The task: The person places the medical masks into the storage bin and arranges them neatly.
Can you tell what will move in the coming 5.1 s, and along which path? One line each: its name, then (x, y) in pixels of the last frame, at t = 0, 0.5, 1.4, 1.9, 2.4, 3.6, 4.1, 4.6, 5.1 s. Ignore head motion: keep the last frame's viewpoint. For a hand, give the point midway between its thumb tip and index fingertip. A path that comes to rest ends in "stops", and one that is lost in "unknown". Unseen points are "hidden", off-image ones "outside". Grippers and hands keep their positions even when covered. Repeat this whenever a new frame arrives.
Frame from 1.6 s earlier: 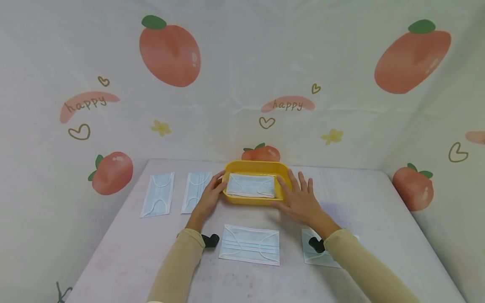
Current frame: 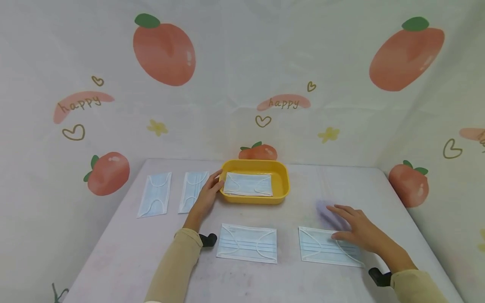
light blue medical mask: (330, 247) (330, 247) (329, 241) (328, 231) (321, 216) (298, 190) (284, 183) (269, 180) (258, 177)
right hand: (328, 224) (338, 229) (345, 231) (344, 219) (339, 204) (317, 180) (301, 174) (286, 169) (274, 165)

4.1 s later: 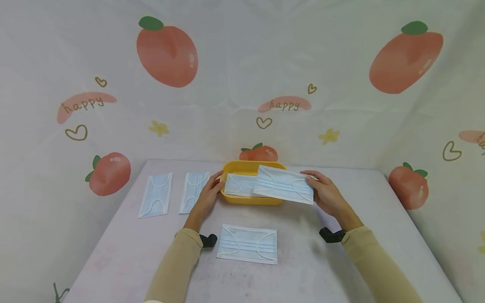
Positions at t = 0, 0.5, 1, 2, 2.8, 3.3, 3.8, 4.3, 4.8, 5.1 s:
light blue medical mask: (284, 184) (270, 181) (259, 178) (248, 180) (248, 184) stops
right hand: (301, 175) (286, 170) (275, 166) (261, 169) (258, 169) (254, 174) (252, 187) (259, 202) (264, 218) (265, 228)

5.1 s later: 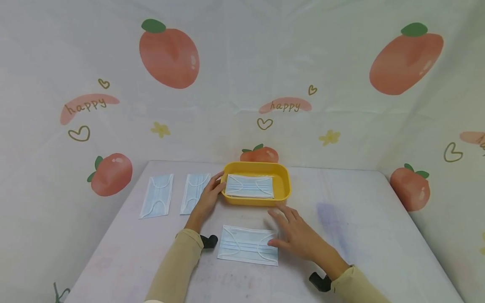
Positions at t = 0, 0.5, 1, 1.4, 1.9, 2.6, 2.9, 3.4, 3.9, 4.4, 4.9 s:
light blue medical mask: (249, 245) (249, 245) (249, 245) (249, 245) (258, 242) (265, 219) (273, 194) (271, 176) (260, 175) (253, 177) (248, 179)
right hand: (266, 228) (264, 240) (265, 245) (269, 243) (278, 232) (287, 214) (296, 194) (295, 174) (283, 168) (274, 169) (268, 171)

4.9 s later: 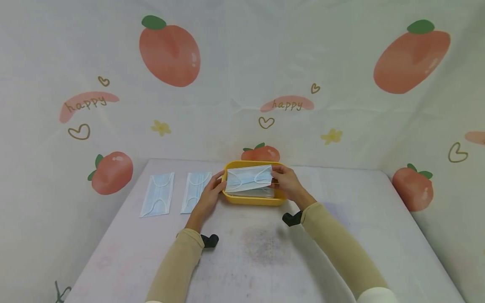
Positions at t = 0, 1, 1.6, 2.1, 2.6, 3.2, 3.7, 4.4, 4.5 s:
right hand: (269, 170) (263, 171) (257, 180) (269, 182) (282, 188) (284, 190) stops

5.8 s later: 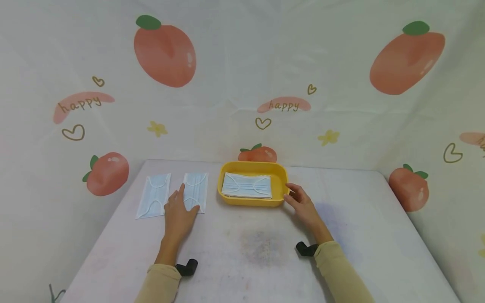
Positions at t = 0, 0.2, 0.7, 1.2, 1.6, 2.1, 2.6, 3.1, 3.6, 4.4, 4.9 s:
light blue medical mask: (193, 193) (193, 193) (193, 193) (194, 193) (189, 193) (189, 182) (204, 179) (223, 177) (237, 174) (248, 180) (249, 181)
left hand: (186, 196) (182, 197) (180, 198) (178, 196) (172, 196) (168, 187) (182, 182) (200, 175) (215, 169) (229, 171) (229, 171)

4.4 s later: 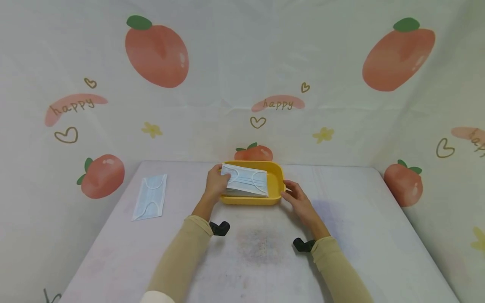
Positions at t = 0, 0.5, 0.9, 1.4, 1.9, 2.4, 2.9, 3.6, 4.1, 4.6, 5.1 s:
left hand: (225, 170) (224, 171) (224, 167) (224, 166) (224, 173) (208, 178) (186, 184) (155, 193) (149, 199) (143, 203) (143, 204)

